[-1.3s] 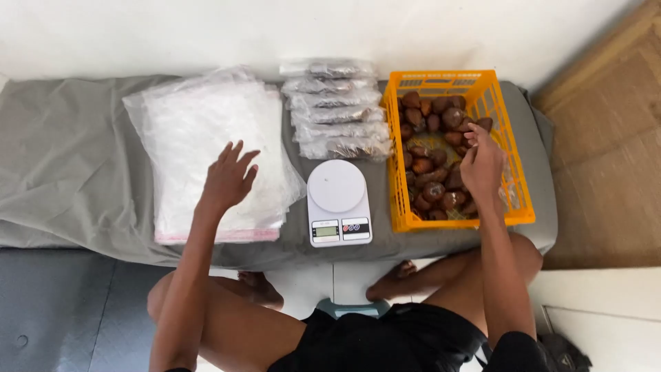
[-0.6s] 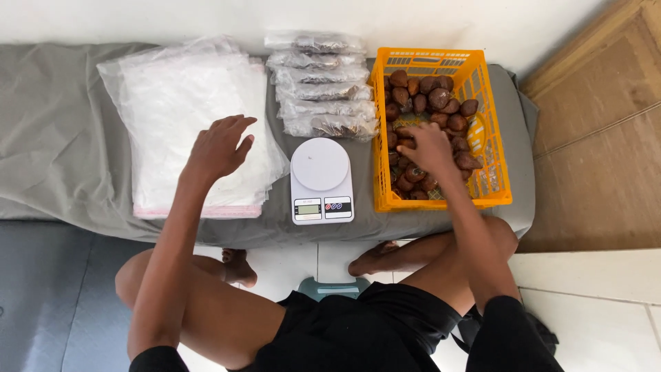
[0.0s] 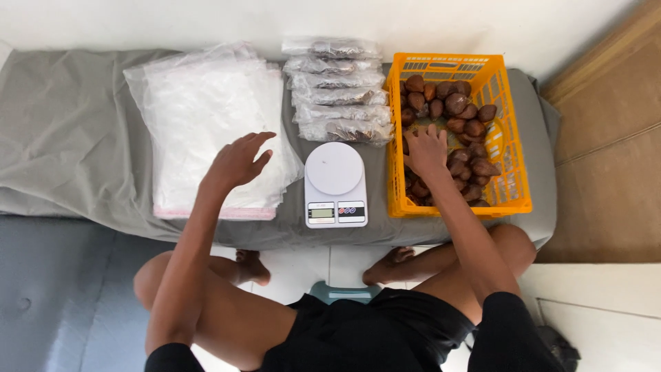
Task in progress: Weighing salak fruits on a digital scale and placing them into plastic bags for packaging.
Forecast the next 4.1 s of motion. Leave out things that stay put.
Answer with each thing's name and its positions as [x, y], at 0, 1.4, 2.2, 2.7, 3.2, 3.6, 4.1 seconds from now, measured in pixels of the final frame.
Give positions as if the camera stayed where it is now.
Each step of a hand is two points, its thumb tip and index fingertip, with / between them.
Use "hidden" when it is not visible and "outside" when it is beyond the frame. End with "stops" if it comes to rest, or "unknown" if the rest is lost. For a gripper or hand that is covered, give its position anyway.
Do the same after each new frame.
small round brown salak fruit: hidden [341, 153] [323, 158] stops
dark brown salak fruit: [437, 144] [437, 144] [437, 144] [437, 144] [437, 144] [439, 143] [448, 125]
left hand: [269, 153]/[273, 136] [341, 172]/[333, 141] [330, 168]/[320, 150] [325, 171]/[322, 149] [305, 175]/[300, 151] [299, 161]/[289, 139] [308, 154]/[299, 130]
right hand: [403, 154]/[409, 137] [343, 154]/[350, 156] [421, 152]/[438, 135] [483, 139]/[493, 132] [439, 141]/[448, 135] [437, 150]/[445, 138] [446, 129]/[459, 116]

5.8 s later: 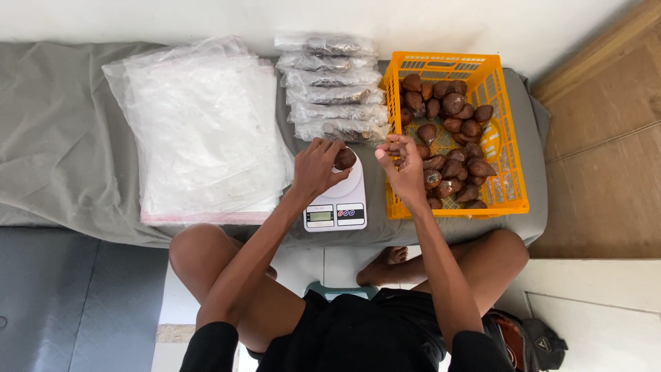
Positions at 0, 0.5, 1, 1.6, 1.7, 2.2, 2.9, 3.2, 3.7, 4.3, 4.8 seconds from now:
reddish-brown pointed salak fruit: [421, 152] [421, 152] [421, 152] [421, 152] [421, 152] [418, 151] [434, 125] [385, 138] [355, 151] [322, 177] [330, 181]
left hand: [348, 169]/[343, 148] [351, 168]/[343, 150] [353, 168]/[340, 151] [291, 150]/[273, 130] [283, 162]/[268, 140] [286, 166]/[272, 146] [302, 150]/[296, 132] [357, 163]/[343, 126] [361, 168]/[347, 136] [309, 189]/[324, 168] [316, 188]/[330, 172]
right hand: [380, 150]/[389, 138] [380, 151]/[388, 139] [416, 136]/[422, 128] [423, 152]/[434, 146] [421, 151]/[433, 144] [421, 155]/[432, 148] [450, 118]/[441, 122] [404, 133]/[386, 143] [373, 147]/[361, 165] [385, 163]/[385, 155] [381, 166]/[382, 159]

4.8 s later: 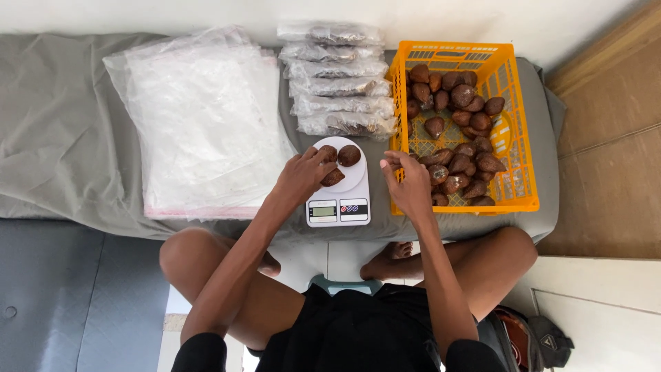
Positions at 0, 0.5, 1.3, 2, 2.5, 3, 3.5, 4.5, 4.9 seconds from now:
clear plastic bag: [194, 107] [194, 107] [194, 107] [203, 117] [212, 115] [217, 115] [251, 120] [258, 112] [243, 121]
left hand: [317, 184]/[332, 167] [326, 184]/[340, 168] [265, 161]/[261, 135] [231, 175]/[233, 159] [174, 118]/[180, 107] [169, 148]/[178, 146] [182, 146]/[188, 156] [202, 150]/[144, 106] [185, 128]/[196, 126]
right hand: [384, 162]/[385, 154] [381, 163]/[382, 157] [381, 163]/[385, 156] [382, 165]/[384, 158] [379, 167]/[382, 156] [338, 161]/[353, 121] [316, 112]/[317, 110] [332, 98]/[327, 102] [288, 183]/[300, 125]

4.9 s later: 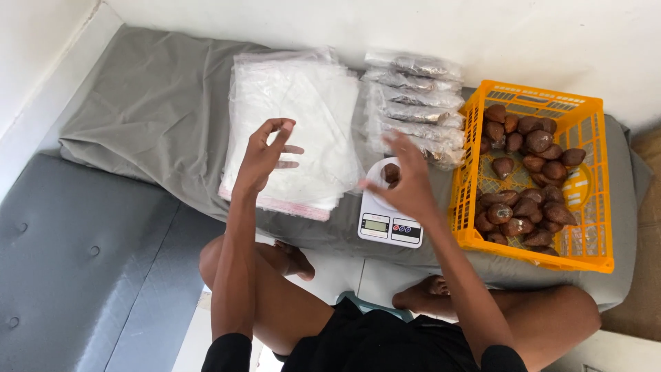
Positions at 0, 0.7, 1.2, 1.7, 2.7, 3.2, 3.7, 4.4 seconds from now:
clear plastic bag: [333, 126] [331, 118] [365, 109] [356, 122] [339, 128] [327, 122] stops
left hand: [290, 121]/[295, 122] [294, 127]/[292, 105] [290, 116]/[288, 105] [307, 146]/[285, 104] [307, 140]/[298, 118] [324, 162]/[310, 125] [317, 161]/[307, 115] [316, 146]/[238, 98]
right hand: [361, 187]/[384, 137] [373, 139]/[375, 118] [415, 168]/[424, 167] [382, 177]/[428, 152] [369, 173]/[369, 167] [354, 155]/[355, 153] [355, 148]/[356, 147] [355, 142]/[355, 139]

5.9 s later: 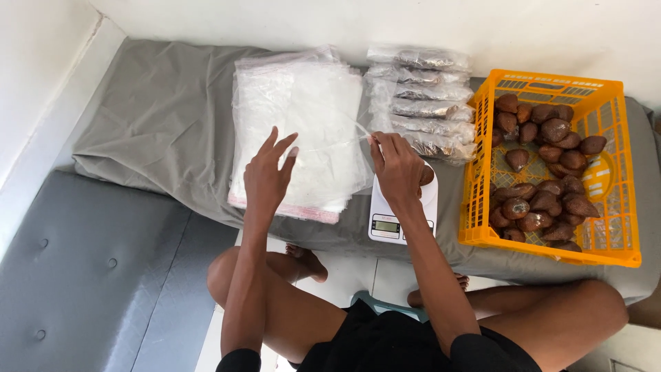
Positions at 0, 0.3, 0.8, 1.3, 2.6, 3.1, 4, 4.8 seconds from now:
clear plastic bag: [333, 126] [335, 125] [346, 126] [352, 126] [348, 128] [342, 163] [349, 181] [344, 174]
left hand: [298, 150]/[300, 135] [293, 146]/[296, 134] [293, 148]/[298, 136] [305, 154]/[303, 142] [297, 160]/[301, 150] [289, 163]/[300, 162] [289, 174]/[286, 184] [306, 181]/[297, 169]
right hand: [372, 139]/[373, 137] [366, 167]/[378, 151] [390, 176]/[394, 164] [395, 170]/[404, 167] [399, 168]/[396, 160] [404, 174]/[397, 171] [419, 183]/[415, 184] [387, 200]/[406, 190]

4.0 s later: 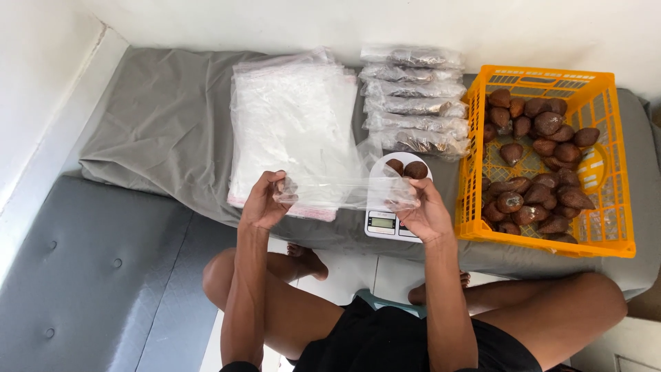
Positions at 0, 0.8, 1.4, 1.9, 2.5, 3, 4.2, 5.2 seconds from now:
clear plastic bag: [341, 181] [337, 174] [342, 166] [350, 162] [353, 163] [351, 185] [348, 178] [349, 177]
left hand: [284, 175]/[280, 185] [300, 182]/[290, 170] [289, 162]/[274, 150] [305, 166]/[289, 152] [307, 166]/[309, 161] [298, 175]/[304, 175] [311, 195]/[292, 178] [298, 169]/[300, 162]
right hand: [410, 181]/[406, 182] [380, 199]/[398, 188] [400, 179]/[418, 168] [409, 173]/[418, 159] [403, 174]/[400, 164] [408, 187]/[398, 182] [394, 187]/[407, 189] [409, 188]/[407, 178]

